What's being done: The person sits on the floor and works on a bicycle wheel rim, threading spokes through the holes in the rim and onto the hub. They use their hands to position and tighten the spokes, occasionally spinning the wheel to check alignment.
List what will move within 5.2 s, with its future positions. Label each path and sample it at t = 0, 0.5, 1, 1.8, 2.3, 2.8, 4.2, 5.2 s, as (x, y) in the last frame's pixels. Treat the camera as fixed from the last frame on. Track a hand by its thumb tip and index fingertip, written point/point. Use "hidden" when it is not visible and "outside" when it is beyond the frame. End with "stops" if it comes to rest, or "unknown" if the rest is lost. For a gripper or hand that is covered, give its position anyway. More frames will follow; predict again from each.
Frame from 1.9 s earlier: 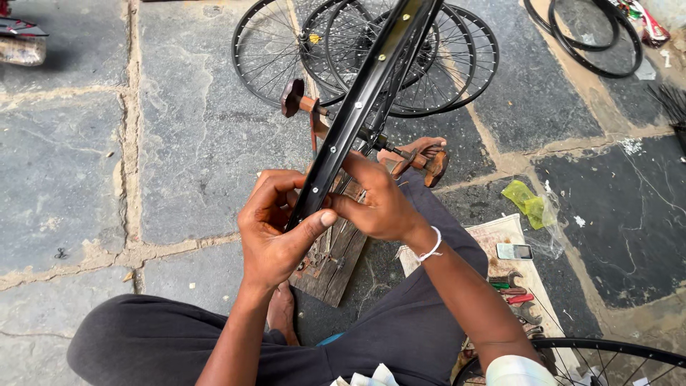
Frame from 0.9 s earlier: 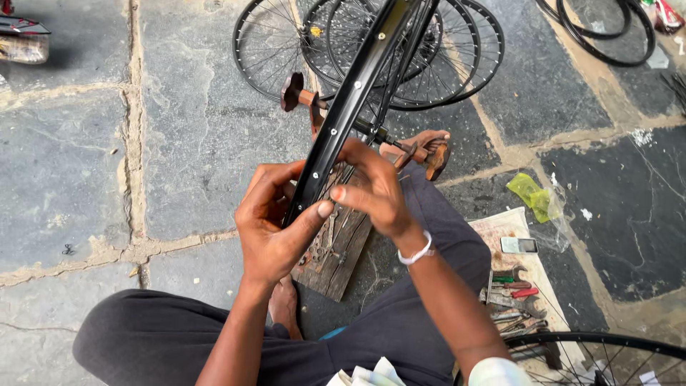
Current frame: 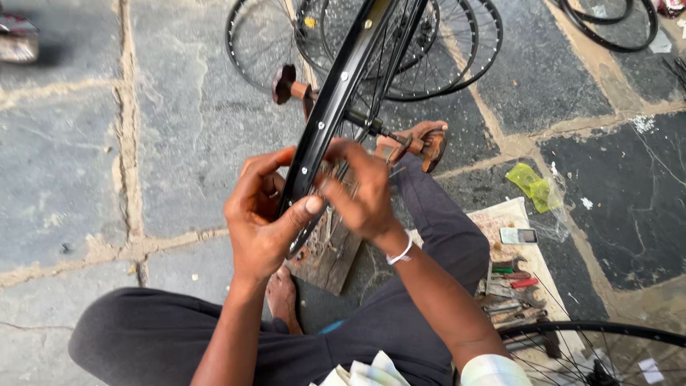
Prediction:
black spoked bicycle wheel: (348, 113) (333, 132) (322, 138) (322, 138) (322, 138) (318, 138) (328, 108) (340, 96)
small round metal spoke key: (331, 174) (349, 218) (357, 238) (353, 232) (359, 230) (289, 262) hidden (321, 183)
left hand: (322, 202)/(294, 153) (283, 178)/(280, 178) (296, 213)/(285, 219) (298, 214)/(287, 217) (300, 212)/(289, 215) (296, 209)/(286, 213) (276, 208)/(252, 155) (312, 210)/(288, 161)
right hand: (315, 173)/(321, 162) (330, 196)/(332, 169) (351, 240)/(352, 240) (354, 229)/(351, 235) (360, 229)/(357, 234) (275, 254)/(290, 258) (309, 192)/(302, 160) (304, 181)/(308, 160)

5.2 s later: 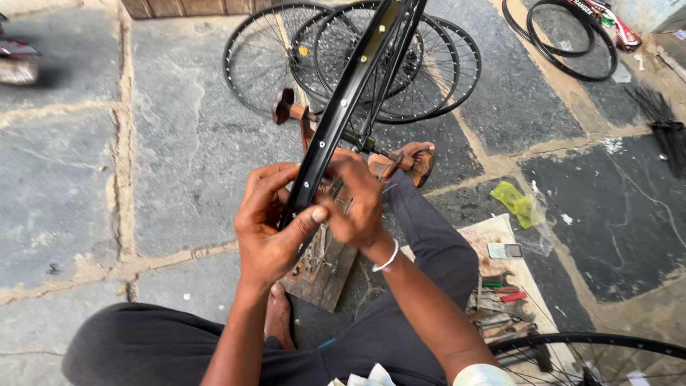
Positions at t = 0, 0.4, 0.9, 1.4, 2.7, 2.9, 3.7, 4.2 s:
black spoked bicycle wheel: (348, 113) (351, 112) (351, 112) (347, 113) (309, 149) stops
small round metal spoke key: (331, 188) (359, 119) (359, 117) (363, 125) (350, 249) stops
left hand: (324, 211)/(302, 168) (327, 211)/(310, 173) (326, 215)/(312, 180) (325, 214)/(311, 176) (282, 228)/(281, 226) (291, 228)/(280, 232) stops
right hand: (316, 185)/(319, 168) (354, 130)/(361, 112) (357, 128)/(341, 102) (338, 120)/(350, 110) (350, 253)/(350, 251) (365, 247)/(361, 254) (347, 248)/(345, 255) (348, 248)/(345, 257)

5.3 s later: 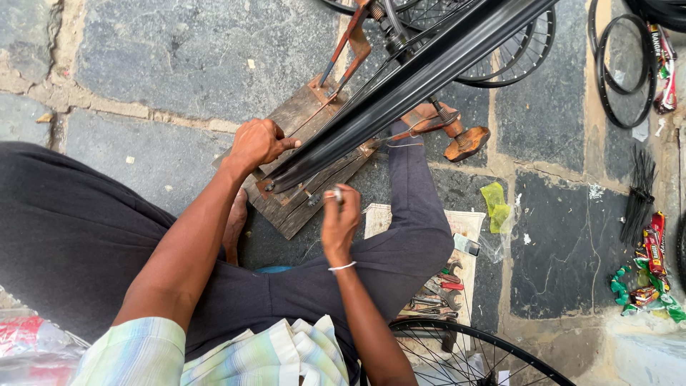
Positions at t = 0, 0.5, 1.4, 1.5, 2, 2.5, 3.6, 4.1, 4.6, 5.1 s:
black spoked bicycle wheel: (402, 86) (392, 93) (436, 93) (460, 86) (511, 77) (520, 85) (521, 111) (516, 111) (520, 105) (462, 86)
small round metal spoke key: (337, 195) (283, 202) (357, 171) (383, 157) (403, 154) (392, 171) (408, 161) (404, 172) (417, 151) hidden
left hand: (301, 146)/(280, 147) (297, 144)/(279, 144) (320, 57)/(318, 43) (302, 45)/(319, 33) (376, 190)/(379, 141) (384, 195)/(387, 135) (381, 198)/(388, 138) (381, 198)/(382, 146) (389, 207)/(394, 139) (293, 94)/(285, 91)
right hand: (331, 194)/(331, 197) (272, 183)/(287, 198) (351, 176)/(373, 155) (359, 158)/(380, 139) (376, 165)/(380, 112) (370, 157)/(391, 149) (394, 184)/(401, 139) (382, 166)/(399, 144) (403, 157)/(399, 142) (342, 196)/(347, 170)

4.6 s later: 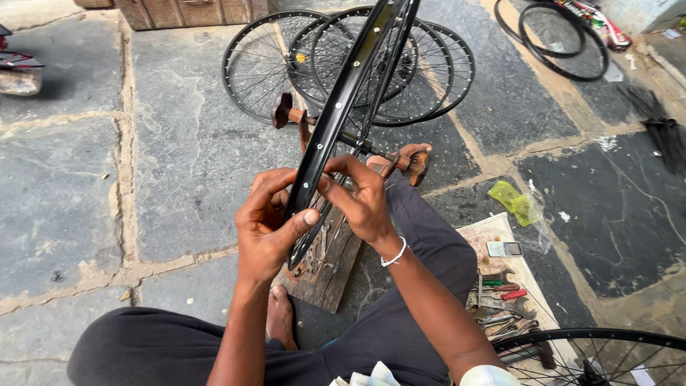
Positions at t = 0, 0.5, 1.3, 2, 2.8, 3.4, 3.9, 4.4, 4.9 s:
black spoked bicycle wheel: (352, 120) (334, 128) (288, 144) (288, 144) (288, 144) (295, 173) (290, 173) (308, 171) (325, 163)
small round metal spoke key: (334, 178) hidden hidden (339, 254) (305, 244) (307, 246) (303, 246) stops
left hand: (317, 216)/(302, 176) (276, 194)/(272, 195) (292, 226)/(278, 235) (291, 227)/(278, 236) (284, 219)/(279, 221) (249, 263)/(249, 262) (285, 268)/(262, 254) (288, 260)/(275, 253) (272, 254)/(263, 250)
right hand: (325, 186)/(321, 179) (313, 236)/(310, 217) (346, 250)/(343, 258) (339, 252)/(337, 261) (302, 250)/(305, 242) (303, 254)/(305, 248) (302, 255)/(304, 248) (301, 256)/(303, 250) (298, 255)/(298, 251)

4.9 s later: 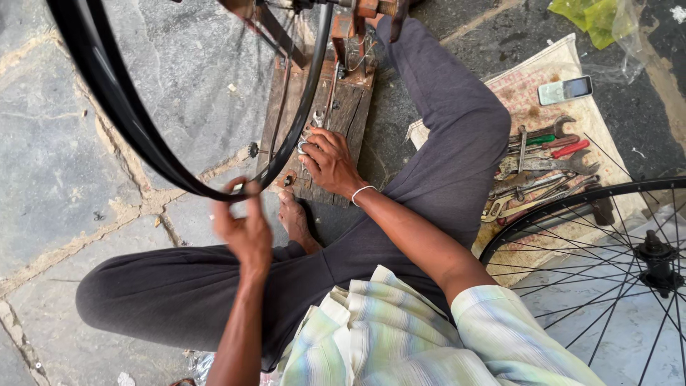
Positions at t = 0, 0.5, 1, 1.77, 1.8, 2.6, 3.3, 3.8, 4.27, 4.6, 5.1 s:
black spoked bicycle wheel: (204, 80) (210, 71) (214, 80) (228, 60) (227, 55) outside outside (264, 42) (281, 60) (278, 73) (274, 78)
small round metal spoke key: (303, 146) (305, 143) (306, 141) (302, 142) (301, 140) (141, 100) (292, 104) (332, 105) hidden hidden hidden
left hand: (250, 181)/(242, 176) (165, 102)/(110, 67) (274, 174)/(257, 164) (255, 178)/(241, 168) (248, 180)/(234, 169) (186, 136)/(123, 79) (171, 93)/(111, 10) (154, 162)/(184, 143) (210, 186)/(220, 183) (262, 183)/(265, 179) (277, 183)/(280, 180)
right hand: (303, 156)/(304, 148) (304, 153)/(305, 144) (306, 150)/(308, 141) (299, 149)/(303, 138) (297, 148)/(301, 137) (179, 110)/(143, 68) (157, 90)/(157, 15) (337, 104)/(348, 123) (315, 137)/(341, 154) (310, 138)/(333, 157) (312, 139)/(333, 158)

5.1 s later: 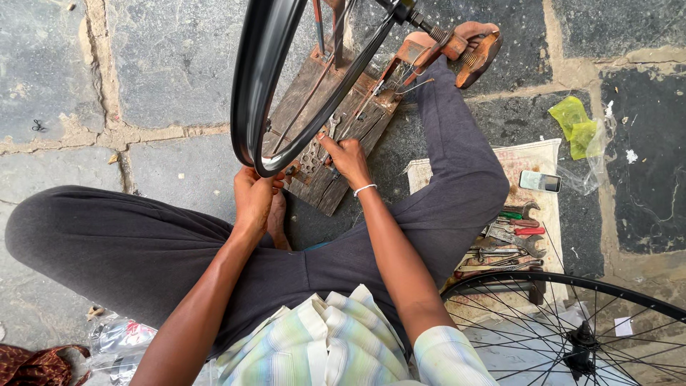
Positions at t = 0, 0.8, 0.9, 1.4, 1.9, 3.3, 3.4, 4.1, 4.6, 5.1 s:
black spoked bicycle wheel: (311, 66) (311, 67) (312, 68) (316, 63) outside stops
orange-brown truing stand screw knob: (478, 60) (478, 60) (478, 60) (478, 60) (478, 60) (459, 70) (459, 81) (460, 70) (464, 55) (469, 66)
left hand: (275, 167)/(278, 164) (295, 165)/(282, 150) (295, 164)/(283, 149) (293, 165)/(280, 151) (226, 30)/(225, 24) outside outside outside outside outside
right hand: (320, 137)/(332, 161) (320, 136)/(331, 161) (320, 137)/(331, 161) (321, 140)/(334, 162) (444, 100)/(433, 110) (450, 57)/(459, 56) (464, 32)/(461, 55) (460, 27)/(447, 51) (462, 33)/(467, 31) (463, 57)/(469, 42)

